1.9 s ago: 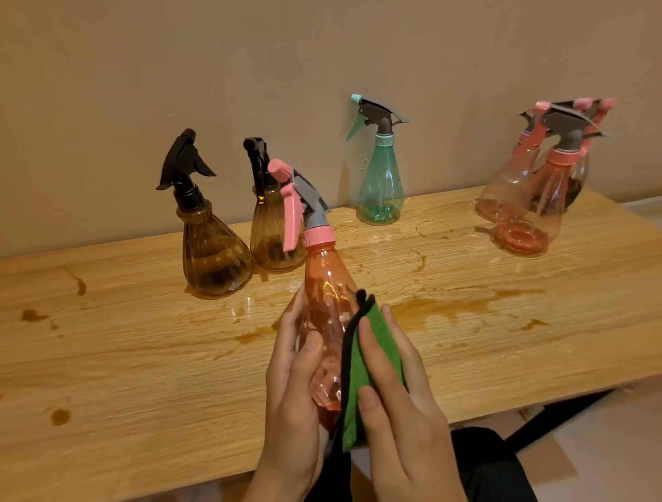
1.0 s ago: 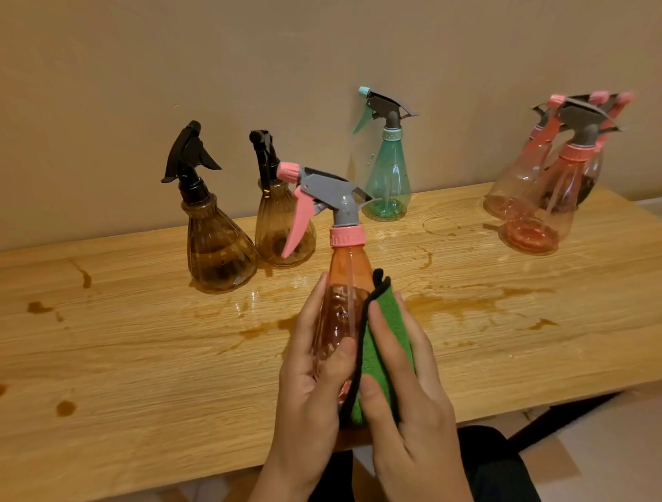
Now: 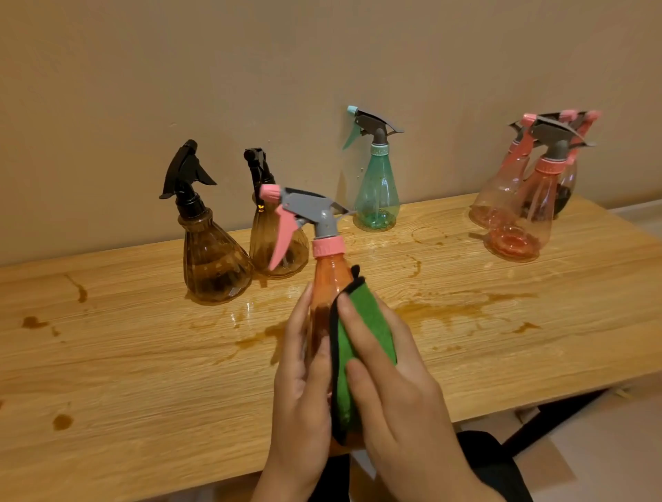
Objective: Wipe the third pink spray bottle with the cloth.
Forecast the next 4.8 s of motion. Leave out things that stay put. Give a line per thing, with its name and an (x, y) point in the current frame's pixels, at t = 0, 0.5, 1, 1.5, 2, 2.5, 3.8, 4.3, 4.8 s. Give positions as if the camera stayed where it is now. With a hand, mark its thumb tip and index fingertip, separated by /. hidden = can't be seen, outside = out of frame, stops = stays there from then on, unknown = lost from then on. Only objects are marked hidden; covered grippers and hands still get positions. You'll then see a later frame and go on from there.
pink spray bottle: (330, 302) (353, 305) (344, 306) (349, 306) (311, 296) (321, 299) (323, 293) (328, 294) (338, 296)
green cloth with black trim: (359, 350) (370, 343) (366, 347) (369, 345) (346, 352) (347, 359) (357, 356) (357, 344) (360, 333)
left hand: (337, 338)/(323, 278) (359, 348)/(347, 284) (353, 344)/(340, 284) (355, 344)/(346, 281) (303, 329)/(303, 277) (327, 329)/(315, 280) (333, 351)/(319, 295) (334, 343)/(324, 291) (359, 342)/(332, 290)
right hand: (348, 360)/(333, 300) (368, 314)/(377, 255) (365, 323)/(371, 267) (368, 317)/(375, 260) (348, 345)/(341, 291) (359, 334)/(349, 280) (345, 379)/(332, 315) (342, 362)/(339, 295) (353, 336)/(352, 269)

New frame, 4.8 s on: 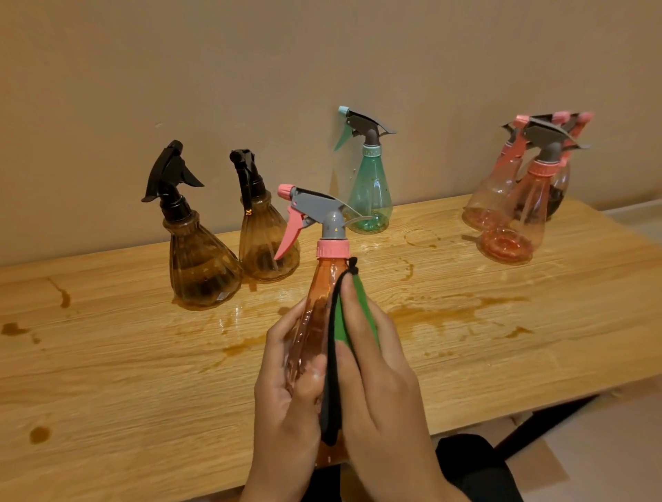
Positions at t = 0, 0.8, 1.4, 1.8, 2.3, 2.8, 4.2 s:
green cloth with black trim: (346, 345) (346, 364) (345, 370) (364, 364) (343, 350) (350, 346) (341, 362)
left hand: (345, 355)/(319, 298) (327, 357)/(315, 304) (324, 354)/(310, 299) (337, 350)/(311, 290) (320, 344)/(309, 291) (328, 351)/(321, 292) (329, 343)/(321, 298)
right hand: (340, 347)/(339, 277) (341, 366)/(326, 308) (353, 365)/(359, 296) (355, 374)/(359, 309) (328, 368)/(317, 301) (343, 340)/(333, 282) (348, 336)/(345, 278)

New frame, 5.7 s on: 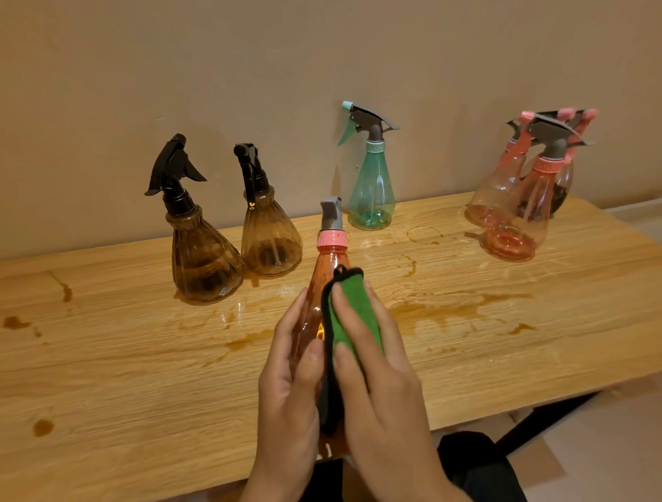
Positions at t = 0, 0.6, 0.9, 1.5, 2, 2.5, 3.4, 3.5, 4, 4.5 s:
green cloth with black trim: (350, 342) (351, 349) (359, 331) (354, 331) (356, 330) (349, 363) (376, 335) (368, 344) (342, 354) (343, 353)
left hand: (337, 341)/(321, 287) (365, 364)/(317, 289) (358, 351)/(315, 284) (354, 353)/(312, 279) (346, 352)/(326, 281) (339, 342)/(318, 291) (379, 363)/(331, 289) (363, 351)/(324, 288) (329, 341)/(315, 290) (341, 347)/(319, 292)
right hand: (337, 342)/(332, 280) (347, 351)/(346, 295) (353, 336)/(346, 277) (355, 314)/(352, 254) (350, 316)/(342, 258) (352, 359)/(350, 297) (376, 333)/(367, 280) (360, 357)/(352, 298) (324, 373)/(332, 295) (330, 371)/(314, 305)

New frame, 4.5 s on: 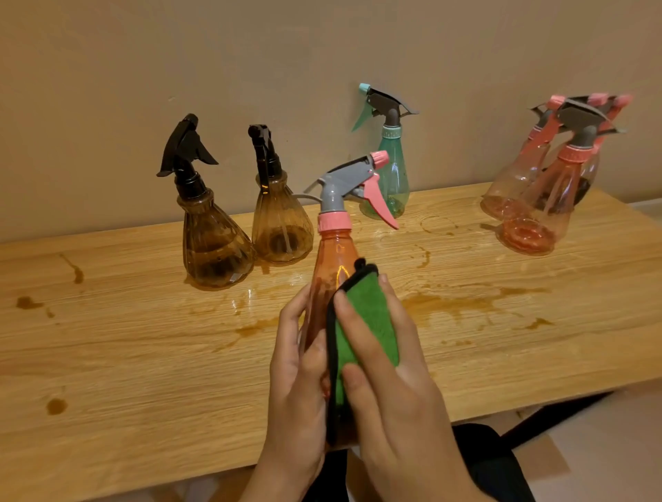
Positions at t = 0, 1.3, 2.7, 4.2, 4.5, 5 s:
pink spray bottle: (333, 282) (325, 283) (326, 283) (357, 285) (428, 234) (509, 196)
green cloth with black trim: (361, 342) (365, 358) (366, 357) (401, 335) (499, 321) (602, 315)
left hand: (359, 335)/(335, 280) (327, 342)/(322, 287) (341, 344)/(326, 287) (384, 340)/(370, 291) (460, 278)/(413, 240) (548, 232)/(500, 193)
right hand: (347, 360)/(332, 292) (348, 373)/(341, 304) (359, 357)/(354, 294) (406, 306)/(390, 251) (522, 287)/(503, 238) (613, 278)/(598, 247)

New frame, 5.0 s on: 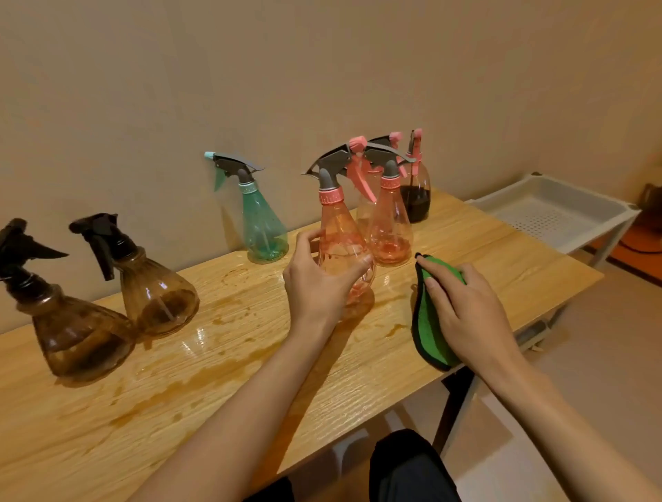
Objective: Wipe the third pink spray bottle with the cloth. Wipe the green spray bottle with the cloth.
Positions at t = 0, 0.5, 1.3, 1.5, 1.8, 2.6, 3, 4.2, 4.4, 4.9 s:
pink spray bottle: (340, 230) (362, 226) (377, 213) stops
green cloth with black trim: (434, 311) (431, 313) (422, 313) (423, 314) (422, 315) (424, 314) (392, 343) (187, 428) (194, 424) (203, 422)
green spray bottle: (258, 213) (258, 213) (258, 213) (258, 213) (258, 213) (276, 209) (281, 287) (151, 370) (155, 370) (164, 368)
left hand: (373, 254)/(331, 229) (389, 249)/(353, 225) (403, 235)/(362, 211) (345, 228)/(310, 216) (280, 226)/(236, 220) (313, 233)/(267, 213) (312, 335)/(281, 279) (170, 403)/(164, 348) (182, 408)/(169, 354) (192, 409)/(176, 350)
right hand: (431, 279)/(422, 254) (423, 288)/(416, 268) (406, 296)/(409, 273) (407, 294)/(411, 275) (406, 299)/(412, 277) (405, 305)/(413, 281) (363, 330)/(358, 285) (180, 425)/(157, 368) (191, 399)/(176, 343) (205, 403)/(185, 349)

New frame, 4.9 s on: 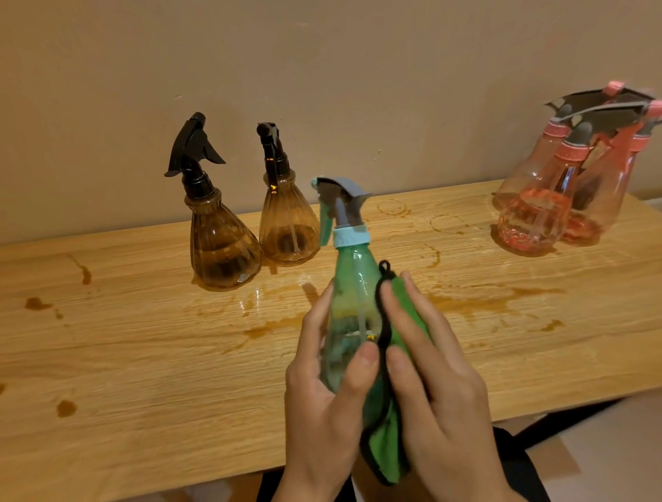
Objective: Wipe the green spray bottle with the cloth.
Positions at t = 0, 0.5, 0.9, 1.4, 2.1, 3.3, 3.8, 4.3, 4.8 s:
green cloth with black trim: (395, 364) (397, 365) (387, 373) (384, 356) (374, 345) (389, 363) (387, 356) (381, 356) (387, 354)
green spray bottle: (354, 295) (357, 294) (341, 295) (343, 294) (336, 292) (346, 293) (346, 293) (341, 298) (351, 302)
left hand: (383, 347)/(357, 280) (382, 349)/(357, 283) (357, 337)/(334, 283) (372, 341)/(345, 282) (371, 329)/(338, 278) (389, 339)/(353, 285) (389, 337)/(355, 288) (363, 340)/(349, 295) (380, 348)/(361, 298)
right hand: (393, 345)/(381, 281) (391, 344)/(376, 285) (378, 379)/(357, 319) (381, 340)/(377, 283) (372, 349)/(369, 285) (377, 372)/(364, 306) (375, 364)/(361, 299) (373, 370)/(355, 307) (376, 339)/(354, 281)

